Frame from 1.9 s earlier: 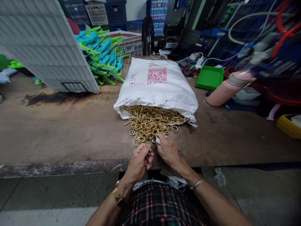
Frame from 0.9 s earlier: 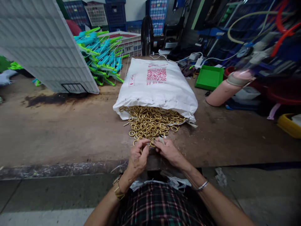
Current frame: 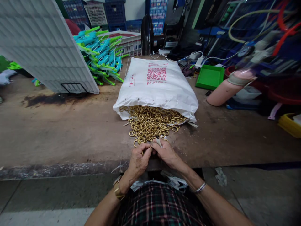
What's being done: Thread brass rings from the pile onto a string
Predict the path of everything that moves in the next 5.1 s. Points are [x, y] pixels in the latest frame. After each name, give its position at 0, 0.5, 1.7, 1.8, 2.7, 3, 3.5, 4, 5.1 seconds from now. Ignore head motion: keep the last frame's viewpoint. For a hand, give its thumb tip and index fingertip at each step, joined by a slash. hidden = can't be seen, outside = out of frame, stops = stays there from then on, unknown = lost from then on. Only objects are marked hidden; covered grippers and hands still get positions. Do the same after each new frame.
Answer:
small white-handled knife: [158, 143] [158, 142] [155, 147] [155, 148] [144, 143] [150, 142] [154, 144] stops
bunch of brass rings: hidden hidden hidden [138, 162] [128, 155] [131, 156] [135, 149] stops
left hand: [153, 149]/[155, 151] [151, 146]/[151, 151] [148, 152]/[147, 157] [140, 147]/[141, 153] [131, 145]/[130, 147] [135, 145]/[135, 146] [144, 143]/[144, 141] [146, 144]/[146, 147] [147, 146]/[148, 148]
right hand: [151, 142]/[154, 149] [152, 141]/[154, 148] [157, 150]/[153, 150] [157, 149]/[153, 150] [146, 144]/[144, 141] [150, 142]/[147, 142] [151, 144]/[148, 144] [148, 145]/[149, 149] [148, 141]/[151, 148]

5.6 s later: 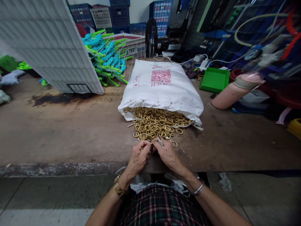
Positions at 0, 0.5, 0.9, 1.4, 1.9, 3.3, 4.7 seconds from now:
small white-handled knife: [160, 142] [156, 148] [155, 148] [155, 149] [159, 146] [149, 146] [162, 146]
bunch of brass rings: [142, 149] [141, 149] [142, 150] [142, 152] [136, 161] [136, 167] hidden
left hand: [151, 145]/[152, 149] [151, 144]/[151, 148] [151, 146]/[150, 149] [150, 150]/[150, 154] [138, 145]/[138, 149] [139, 152]/[139, 153] [155, 151]/[154, 156]
right hand: [154, 141]/[154, 147] [157, 149]/[152, 149] [158, 150]/[152, 148] [158, 151]/[153, 149] [158, 147]/[156, 143] [149, 148]/[149, 144] [156, 147]/[155, 151]

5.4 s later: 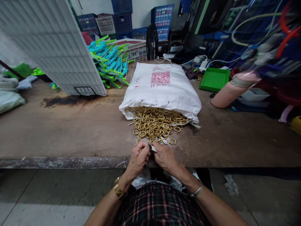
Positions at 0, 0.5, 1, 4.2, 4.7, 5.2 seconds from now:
small white-handled knife: [153, 148] [164, 145] [168, 146] [194, 141] [175, 141] [180, 149]
bunch of brass rings: [141, 151] [148, 165] [154, 176] hidden hidden hidden
brass ring: [149, 146] [158, 178] hidden hidden hidden hidden
left hand: [150, 145]/[148, 151] [160, 177]/[156, 182] [159, 168]/[157, 169] [154, 200]/[157, 197] [170, 179]/[167, 183] [171, 148]/[169, 149]
right hand: [156, 151]/[152, 149] [163, 146]/[160, 146] [165, 145]/[162, 146] [188, 140]/[184, 139] [173, 142]/[173, 139] [174, 147]/[174, 146]

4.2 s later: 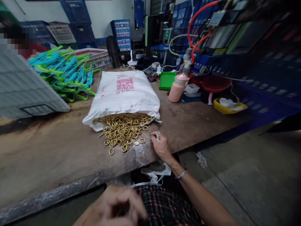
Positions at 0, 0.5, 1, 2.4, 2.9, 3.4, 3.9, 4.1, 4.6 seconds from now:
small white-handled knife: [158, 136] [144, 140] [147, 147] [144, 147] [139, 155] [139, 142] [141, 144] [140, 145] [136, 147]
brass ring: hidden hidden [138, 148] [132, 152] [132, 155] [130, 159] hidden hidden hidden
brass ring: hidden hidden hidden hidden hidden hidden [135, 149] [133, 154] [130, 153]
left hand: [120, 207]/[125, 202] [139, 178]/[139, 182] [137, 149]/[138, 150] [131, 153]/[133, 157] [132, 153]/[132, 158] [131, 157]/[132, 160] [127, 154]/[128, 153] [131, 155]/[132, 150] [131, 154]/[131, 158]
right hand: [153, 137]/[150, 136] [142, 142]/[143, 139] [142, 147]/[142, 146] [139, 148]/[139, 152] [141, 156]/[139, 155] [138, 143]/[139, 140] [137, 146]/[138, 148] [134, 151]/[136, 152] [131, 150]/[135, 155]

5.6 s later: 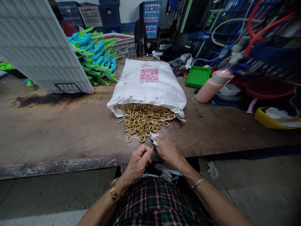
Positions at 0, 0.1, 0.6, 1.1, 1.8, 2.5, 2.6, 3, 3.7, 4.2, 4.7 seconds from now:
small white-handled knife: [155, 143] [156, 138] [152, 133] [156, 142] [156, 139] [152, 146] [151, 146] [154, 140] [154, 136] [152, 143] [153, 140]
bunch of brass rings: hidden hidden [139, 159] hidden hidden hidden hidden hidden [137, 156] [136, 150] hidden
brass ring: hidden hidden hidden hidden hidden hidden hidden hidden [149, 136] [145, 144] [145, 145]
left hand: [153, 150]/[152, 157] [154, 152]/[154, 158] [145, 148]/[146, 146] [148, 142]/[147, 145] [148, 144]/[150, 147] [145, 143]/[146, 147] [146, 143]/[145, 148] [151, 152]/[151, 157] [141, 145]/[141, 148] [146, 145]/[147, 148] [145, 145]/[146, 150]
right hand: [158, 146]/[155, 144] [159, 142]/[156, 139] [152, 133]/[152, 132] [151, 142]/[149, 143] [149, 140]/[151, 145] [152, 147]/[149, 148] [153, 149]/[148, 149] [157, 144]/[153, 141] [154, 137]/[152, 136] [146, 142]/[149, 147] [146, 141]/[147, 147]

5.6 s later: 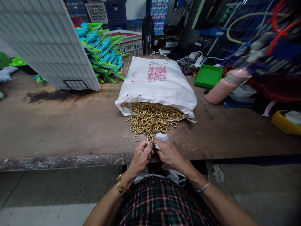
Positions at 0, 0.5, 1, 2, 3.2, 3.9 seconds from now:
small white-handled knife: [157, 147] [158, 142] [154, 137] [162, 138] [157, 140] [161, 139]
bunch of brass rings: hidden hidden [143, 157] [142, 145] [142, 148] [141, 148]
brass ring: [153, 144] [157, 151] hidden hidden hidden hidden
left hand: [152, 144]/[151, 150] [155, 152]/[156, 159] [147, 146]/[149, 144] [152, 141]/[151, 144] [151, 143]/[151, 145] [150, 142]/[149, 146]
right hand: [159, 150]/[152, 148] [161, 146]/[156, 142] [154, 138]/[153, 136] [153, 139]/[154, 142] [150, 140]/[153, 146] [155, 140]/[154, 146]

